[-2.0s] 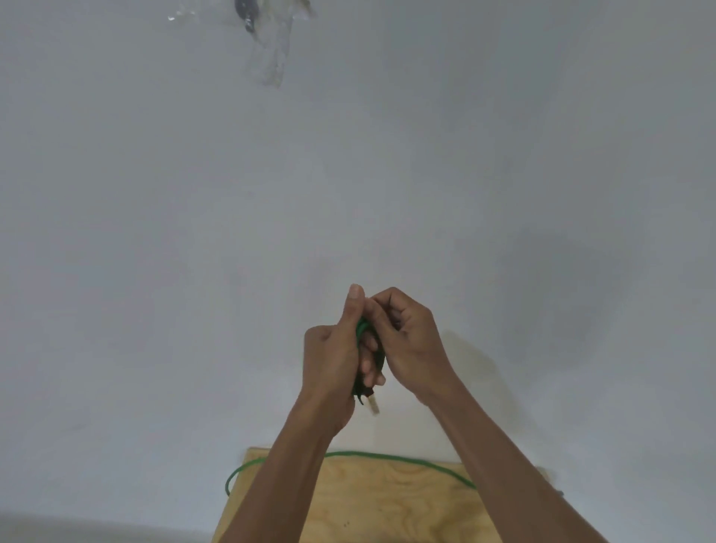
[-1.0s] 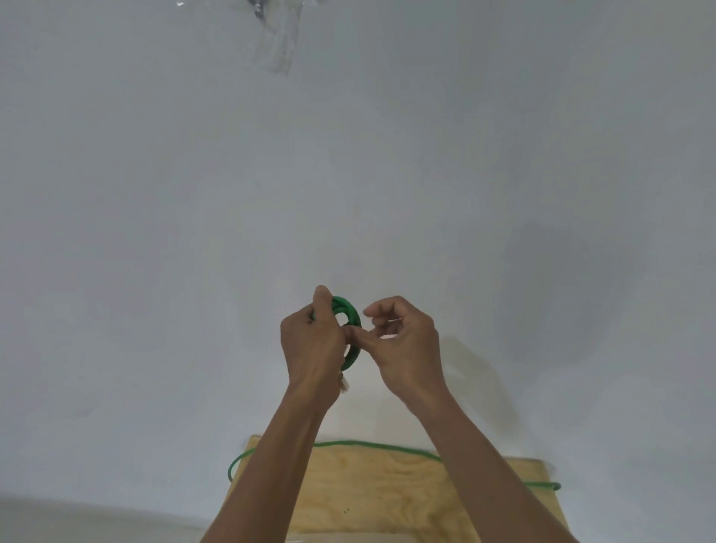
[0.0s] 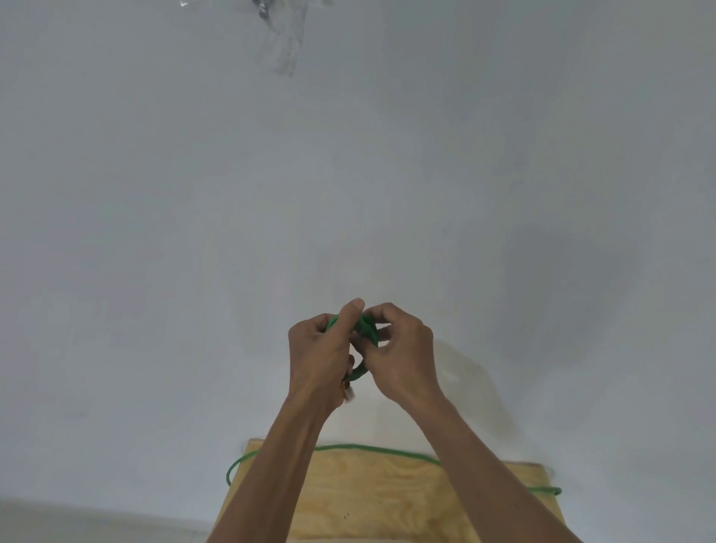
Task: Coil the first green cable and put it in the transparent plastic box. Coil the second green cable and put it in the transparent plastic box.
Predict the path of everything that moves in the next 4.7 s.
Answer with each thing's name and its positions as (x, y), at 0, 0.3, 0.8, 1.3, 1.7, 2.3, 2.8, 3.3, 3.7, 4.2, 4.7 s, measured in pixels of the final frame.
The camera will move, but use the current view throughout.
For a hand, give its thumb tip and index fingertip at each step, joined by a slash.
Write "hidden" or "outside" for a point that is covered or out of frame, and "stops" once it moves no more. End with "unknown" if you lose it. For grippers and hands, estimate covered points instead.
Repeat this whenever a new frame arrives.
green cable: (357, 341) (357, 343) (354, 352) (329, 383) (315, 474) outside outside outside outside outside outside
left hand: (363, 298)/(351, 336) (363, 300)/(354, 334) (335, 299)/(351, 345) (316, 348)/(336, 366) (303, 432)/(316, 453) (264, 526)/(255, 527) (259, 541)/outside (259, 540)/outside (259, 540)/outside (262, 539)/(259, 530) (288, 471)/(285, 458)
right hand: (353, 331)/(357, 321) (357, 338)/(357, 314) (363, 340)/(361, 323) (348, 370)/(353, 356) (338, 461)/(344, 449) outside outside outside outside outside/(353, 542) (371, 471)/(369, 459)

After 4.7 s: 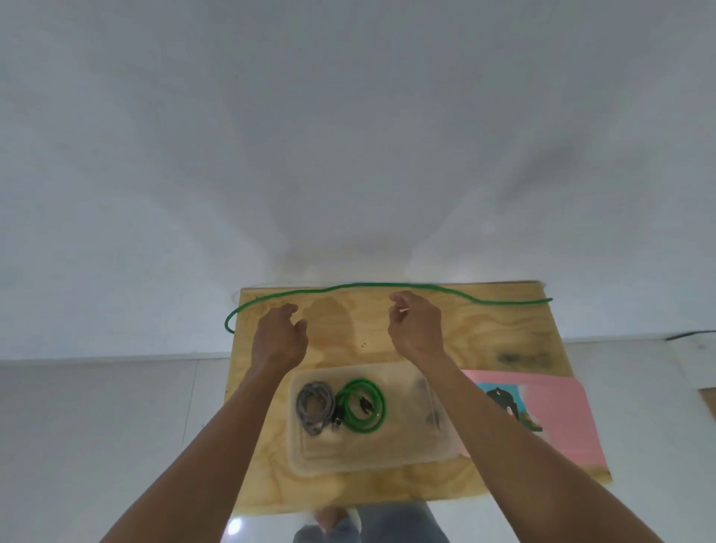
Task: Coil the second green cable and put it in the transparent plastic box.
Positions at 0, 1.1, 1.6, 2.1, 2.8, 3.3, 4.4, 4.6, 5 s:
green cable: (375, 284) (351, 274) (329, 231) (319, 183) (361, 170) (414, 149) (409, 84) (405, 95) (457, 76)
left hand: (302, 319)/(293, 305) (293, 268)/(295, 281) (247, 157)/(278, 190) (206, 9)/(249, 45) (471, 66)/(474, 127) (596, 78)/(573, 107) outside outside outside/(597, 54)
right hand: (396, 309)/(390, 298) (354, 274)/(359, 277) (351, 138)/(353, 137) (364, 238)/(345, 240) (458, 76)/(445, 77) outside (509, 59)/(487, 82) (502, 75)/(513, 121) outside

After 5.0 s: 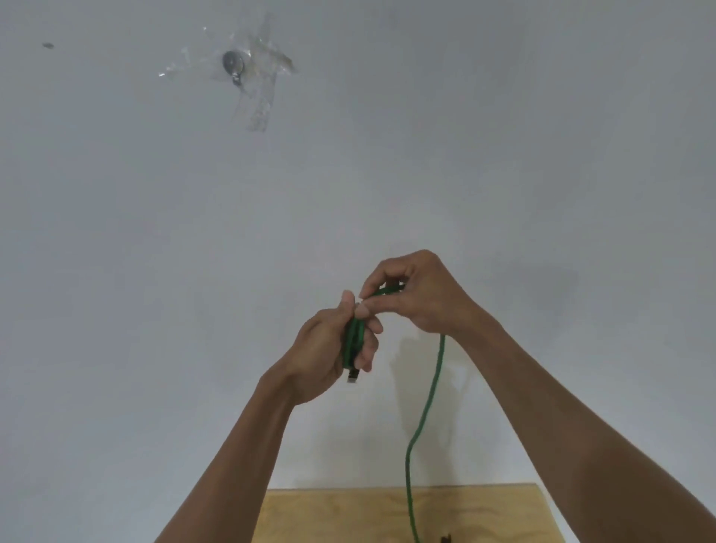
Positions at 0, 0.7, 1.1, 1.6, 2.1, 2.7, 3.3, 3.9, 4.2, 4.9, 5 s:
green cable: (358, 330) (367, 318) (356, 301) (362, 329) (387, 327) (373, 306) (378, 343) (383, 325) (365, 304) (336, 304) (343, 309)
left hand: (352, 293)/(381, 335) (370, 268)/(382, 290) (358, 261)/(375, 278) (353, 281)/(377, 336) (392, 286)/(413, 313) (372, 267)/(393, 289) (365, 294)/(403, 345) (382, 276)/(402, 310) (352, 255)/(376, 280) (328, 261)/(353, 282) (342, 269)/(360, 292)
right hand: (356, 310)/(364, 298) (368, 326)/(363, 338) (357, 337)/(349, 342) (363, 305)/(367, 291) (373, 346)/(387, 351) (375, 347)/(367, 355) (376, 314)/(382, 301) (390, 341)/(389, 349) (373, 345)/(364, 350) (369, 350)/(373, 362) (374, 337)/(377, 349)

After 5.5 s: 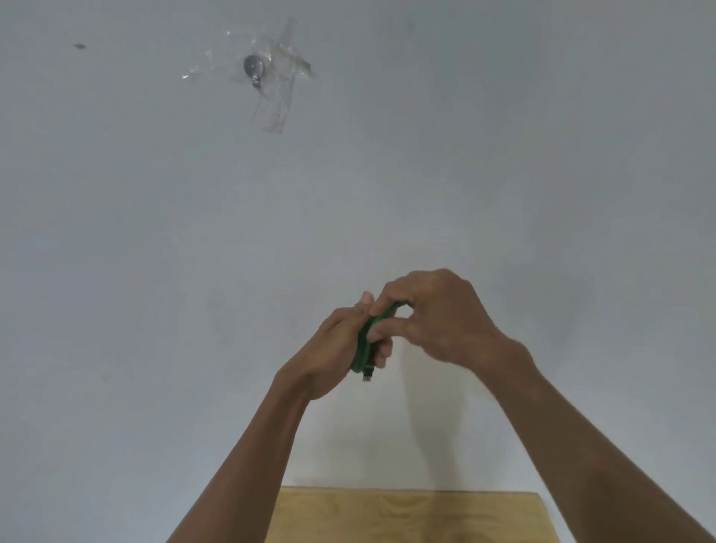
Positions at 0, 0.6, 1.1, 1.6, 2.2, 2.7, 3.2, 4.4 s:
green cable: (366, 341) (378, 334) (372, 335) (350, 327) (363, 336) (364, 334) (368, 340) (346, 410)
left hand: (370, 290)/(387, 343) (360, 276)/(376, 340) (351, 279)/(367, 330) (325, 286)/(336, 328) (338, 296)/(347, 334) (353, 280)/(345, 335) (376, 299)/(365, 333) (311, 362)/(341, 400)
right hand: (368, 328)/(373, 315) (381, 301)/(379, 299) (371, 298)/(369, 294) (358, 317)/(355, 308) (361, 329)/(359, 306) (363, 325)/(367, 307) (373, 327)/(373, 314) (352, 396)/(355, 381)

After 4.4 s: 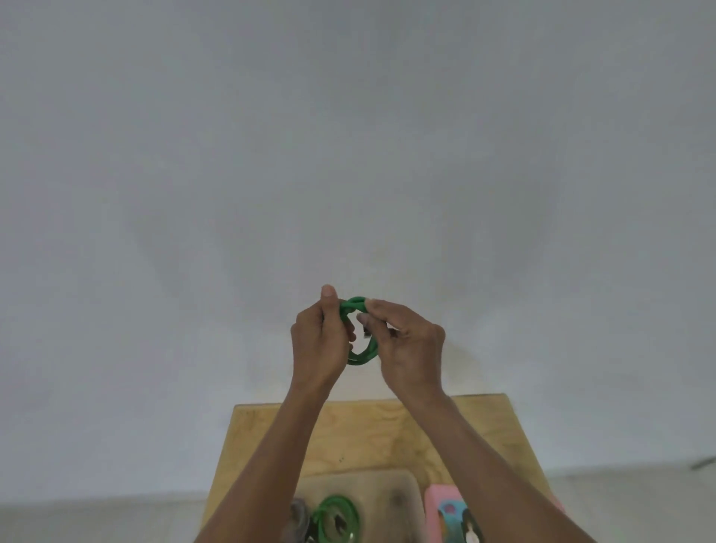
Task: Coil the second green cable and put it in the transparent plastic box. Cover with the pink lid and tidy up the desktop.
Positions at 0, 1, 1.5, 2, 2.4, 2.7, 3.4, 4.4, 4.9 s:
green cable: (358, 330) (386, 517) (379, 521) stops
pink lid with picture label: (459, 515) (459, 515) (459, 515) (459, 515) (459, 515) (459, 515) (459, 515) (530, 520) (428, 473)
left hand: (324, 284)/(354, 321) (276, 496)/(265, 476) (268, 513)/(269, 490) (266, 513)/(270, 489) (267, 499)/(267, 485) (280, 486)/(272, 470) (472, 466)/(452, 448) (510, 507)/(458, 466) (396, 461)/(347, 435)
right hand: (366, 316)/(369, 302) (400, 500)/(397, 487) (390, 506)/(383, 496) (387, 504)/(387, 484) (388, 502)/(390, 480) (387, 487)/(395, 465) (548, 478)/(547, 460) (571, 524)/(587, 494) (469, 465)/(491, 443)

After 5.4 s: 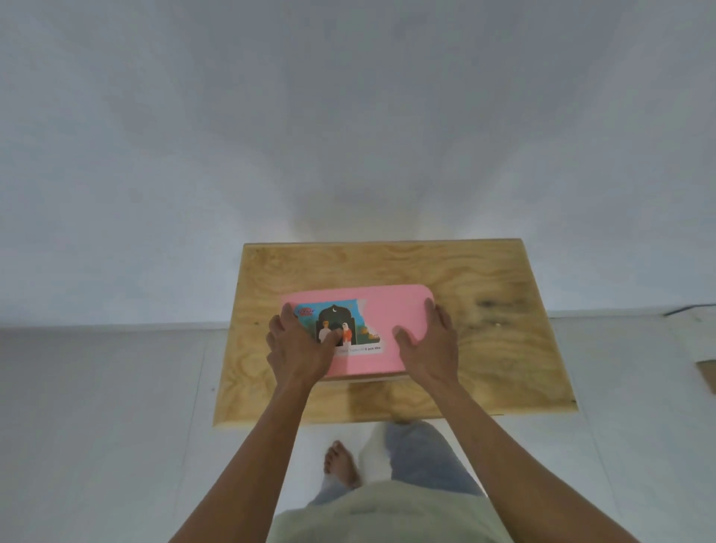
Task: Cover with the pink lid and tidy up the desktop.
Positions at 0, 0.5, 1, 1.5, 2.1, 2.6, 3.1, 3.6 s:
pink lid with picture label: (359, 330) (357, 343) (356, 333) (353, 332) (354, 332) (355, 327) (358, 280) (358, 252)
left hand: (340, 331)/(289, 307) (340, 346)/(292, 321) (339, 338)/(292, 314) (340, 327)/(303, 299) (339, 326)/(303, 299) (332, 342)/(304, 317) (337, 294)/(312, 269) (338, 259)/(314, 241)
right hand: (400, 328)/(432, 300) (396, 342)/(425, 315) (397, 327)/(423, 302) (387, 319)/(401, 296) (386, 318)/(401, 294) (382, 339)/(405, 312) (383, 290)/(406, 270) (380, 259)/(404, 243)

